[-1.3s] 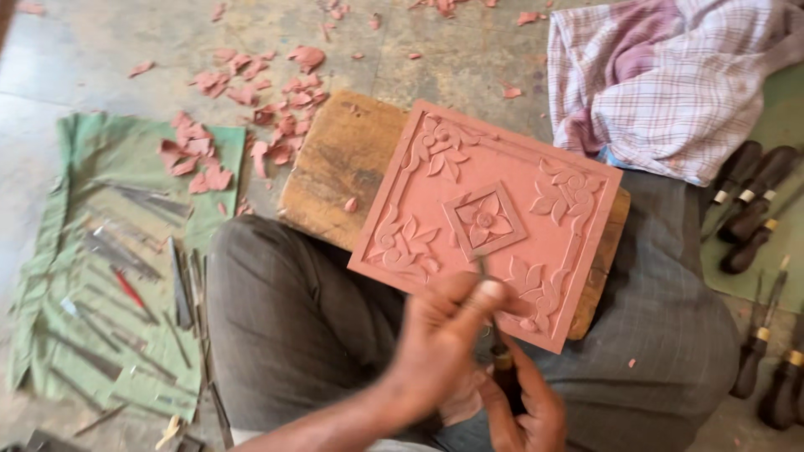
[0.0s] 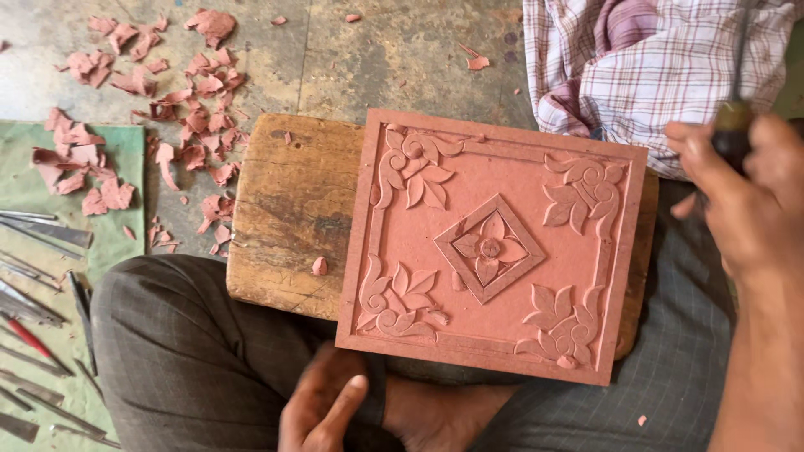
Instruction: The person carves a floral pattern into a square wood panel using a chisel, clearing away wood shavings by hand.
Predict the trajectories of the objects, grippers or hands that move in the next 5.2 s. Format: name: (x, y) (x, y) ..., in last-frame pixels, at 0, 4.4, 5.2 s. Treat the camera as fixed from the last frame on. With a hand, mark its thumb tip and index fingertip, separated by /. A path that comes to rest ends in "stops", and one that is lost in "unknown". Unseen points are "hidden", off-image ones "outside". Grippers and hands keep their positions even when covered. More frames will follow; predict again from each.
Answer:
left hand: (362, 387)/(343, 357) (392, 322)/(324, 254) (519, 349)/(430, 220)

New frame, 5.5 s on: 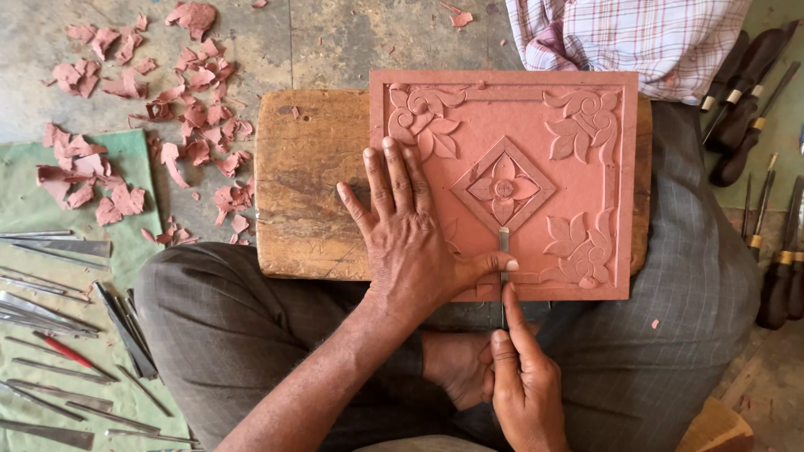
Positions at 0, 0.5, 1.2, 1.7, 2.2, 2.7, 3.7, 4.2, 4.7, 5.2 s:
flat steel chisel with dark handle: (505, 308) (504, 299) (502, 292) (505, 291) (503, 290) (502, 282) (504, 284) (506, 277) (515, 268) (523, 293)
left hand: (510, 263)/(400, 152) (510, 253)/(399, 150) (511, 244)/(399, 150) (512, 252)/(400, 146) (512, 247)/(400, 149) (511, 241)/(395, 148) (511, 251)/(398, 145) (512, 240)/(392, 143) (515, 243)/(394, 144) (512, 249)/(392, 143)
right hand: (497, 334)/(510, 288) (497, 328)/(506, 278) (494, 320)/(505, 271) (496, 322)/(508, 272) (492, 315)/(505, 269) (494, 306)/(509, 260) (490, 314)/(508, 262) (494, 307)/(511, 255) (509, 308)/(518, 257) (515, 314)/(513, 262)

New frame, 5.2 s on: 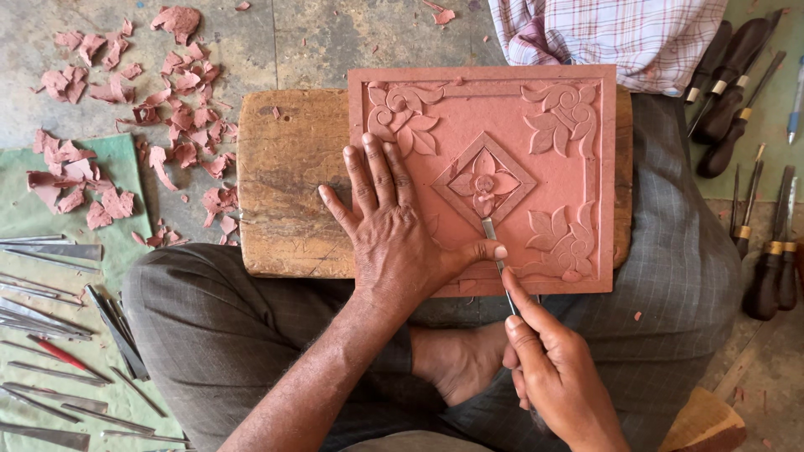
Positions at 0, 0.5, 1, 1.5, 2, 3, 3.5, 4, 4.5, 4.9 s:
flat steel chisel with dark handle: (511, 301) (491, 302) (480, 297) (494, 300) (498, 281) (499, 301) (494, 307) (485, 300) (490, 301) (494, 288)
left hand: (501, 257)/(379, 148) (494, 244)/(382, 144) (489, 233)/(381, 147) (499, 254)/(384, 145) (501, 237)/(382, 144) (468, 193)/(356, 112) (494, 256)/(377, 146) (489, 240)/(377, 145) (492, 245)/(379, 144) (496, 246)/(380, 144)
right hand: (503, 322)/(502, 269) (486, 315)/(491, 265) (478, 306)/(485, 258) (487, 326)/(497, 272) (489, 305)/(501, 255) (494, 325)/(505, 270) (486, 320)/(493, 268) (482, 309)/(488, 254) (483, 312)/(493, 260) (483, 309)/(497, 254)

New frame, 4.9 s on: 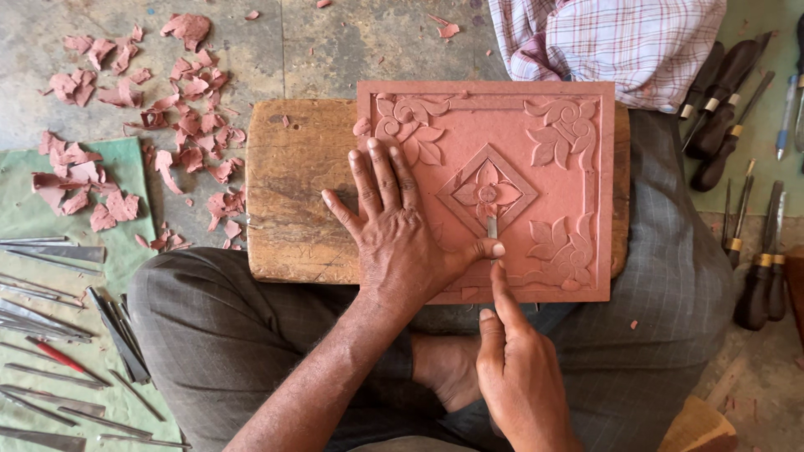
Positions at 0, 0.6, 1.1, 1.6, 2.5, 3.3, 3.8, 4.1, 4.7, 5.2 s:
flat steel chisel with dark handle: (496, 291) (500, 277) (501, 299) (509, 305) (477, 304) (504, 315) (484, 311) (466, 306) (478, 310) (477, 303)
left hand: (498, 251)/(387, 151) (498, 238)/(384, 149) (500, 251)/(392, 147) (502, 254)/(390, 146) (491, 238)/(388, 147) (496, 254)/(386, 147) (489, 245)/(386, 147) (484, 238)/(387, 146) (487, 245)/(386, 145) (484, 240)/(385, 145)
right hand: (485, 312)/(499, 259) (493, 295)/(502, 244) (493, 319)/(501, 266) (501, 319)/(501, 269) (470, 310)/(485, 258) (497, 317)/(497, 266) (481, 317)/(489, 261) (463, 308)/(480, 258) (478, 313)/(488, 260) (476, 302)/(487, 257)

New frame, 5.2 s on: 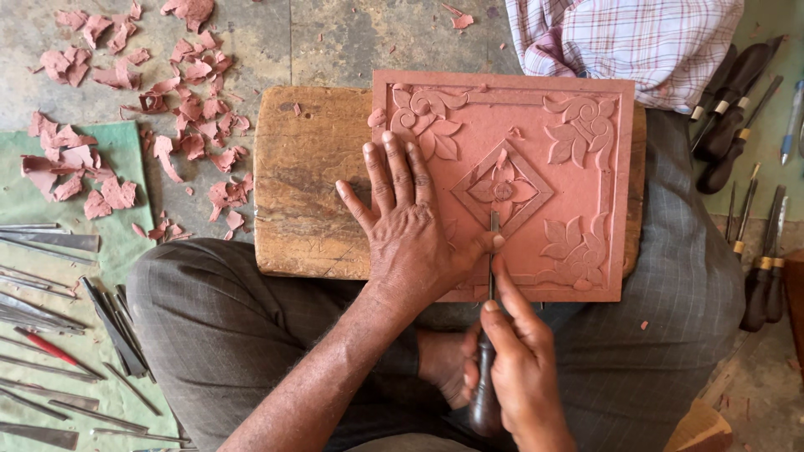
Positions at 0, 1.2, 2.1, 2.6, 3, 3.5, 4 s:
flat steel chisel with dark handle: (490, 306) (492, 308) (494, 298) (494, 295) (538, 296) (502, 307) (504, 296)
right hand: (489, 305)/(499, 259) (484, 312)/(498, 261) (486, 302)/(498, 248) (485, 295)/(500, 242) (516, 304)/(537, 245) (488, 311)/(504, 258) (490, 293)/(505, 240)

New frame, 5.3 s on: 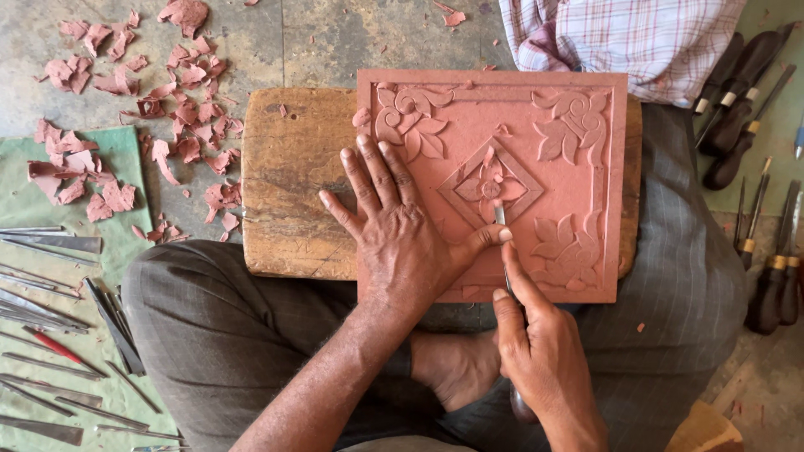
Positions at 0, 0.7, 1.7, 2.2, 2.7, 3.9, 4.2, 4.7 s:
flat steel chisel with dark handle: (509, 291) (504, 303) (575, 275) (502, 306) (502, 300) (508, 291) (541, 281) (500, 312)
left hand: (507, 235)/(377, 148) (509, 246)/(383, 144) (500, 216)/(375, 133) (499, 248)/(364, 151) (499, 239)/(362, 150) (499, 229)/(360, 146) (497, 245)/(361, 147) (500, 256)/(363, 168)
right hand: (500, 295)/(508, 239) (492, 303)/(510, 249) (559, 291)/(567, 224) (490, 310)/(505, 256) (489, 300)/(499, 247) (493, 292)/(502, 239) (527, 291)/(527, 235) (490, 318)/(502, 263)

